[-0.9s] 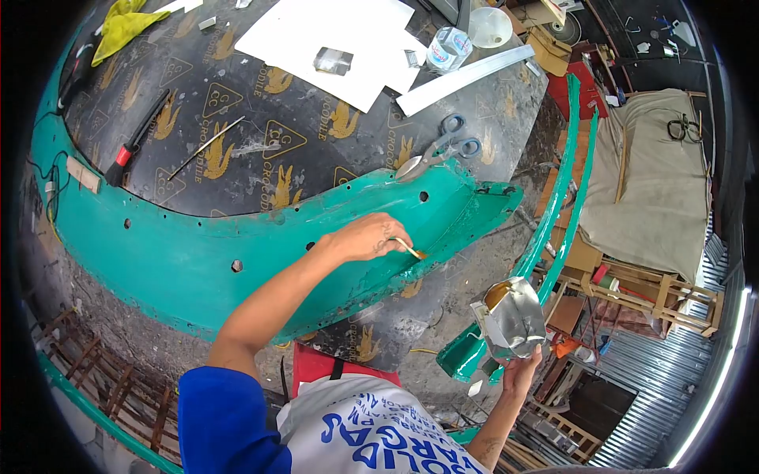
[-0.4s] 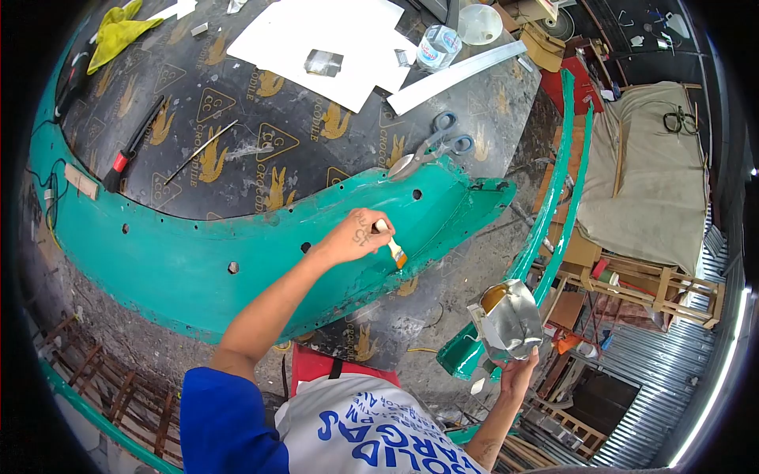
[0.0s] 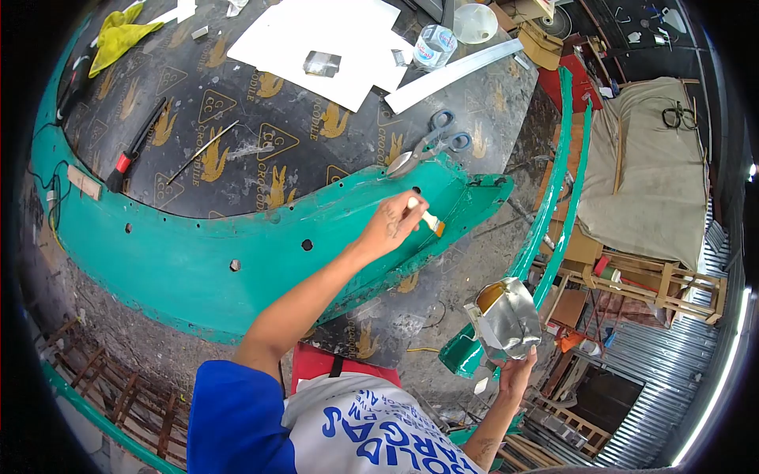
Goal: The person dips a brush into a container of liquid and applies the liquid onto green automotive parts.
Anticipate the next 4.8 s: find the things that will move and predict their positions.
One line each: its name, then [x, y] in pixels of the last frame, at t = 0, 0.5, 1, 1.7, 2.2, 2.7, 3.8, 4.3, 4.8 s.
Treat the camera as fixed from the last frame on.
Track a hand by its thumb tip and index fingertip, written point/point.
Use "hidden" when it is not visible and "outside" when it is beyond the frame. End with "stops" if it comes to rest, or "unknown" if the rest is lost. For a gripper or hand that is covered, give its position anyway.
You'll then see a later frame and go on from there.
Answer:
small paintbrush with pale handle: [428, 218] [408, 233] [480, 181] [418, 224] [486, 179] [454, 195] [427, 246] [383, 285] [454, 208]
cut-open silver metal can: [505, 316] [501, 317] [501, 329] [499, 326] [497, 343] [496, 342] [470, 363] [469, 367] [462, 396]
left hand: [427, 209]/[424, 213] [414, 216]/[406, 223] [480, 156]/[474, 166] [427, 204]/[414, 212] [489, 152]/[481, 165] [452, 180]/[446, 186] [431, 243]/[424, 238] [394, 284]/[381, 280] [477, 194]/[463, 193]
right hand: [534, 348]/[522, 334] [531, 349]/[519, 333] [527, 359]/[516, 344] [525, 356]/[516, 340] [521, 376]/[513, 360] [519, 376]/[512, 360] [489, 396]/[482, 380] [486, 399]/[480, 386] [470, 429]/[466, 414]

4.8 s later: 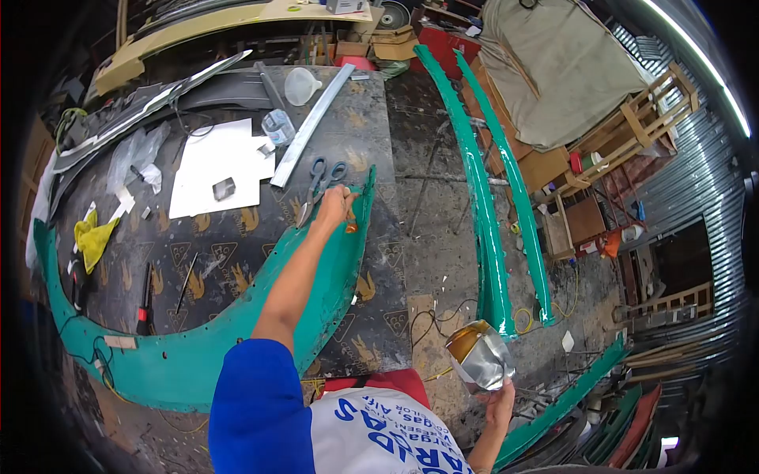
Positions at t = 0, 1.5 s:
small paintbrush with pale handle: [350, 216] [345, 197]
cut-open silver metal can: [480, 354] [464, 330]
right hand: [509, 379]/[500, 369] [497, 347]/[490, 341]

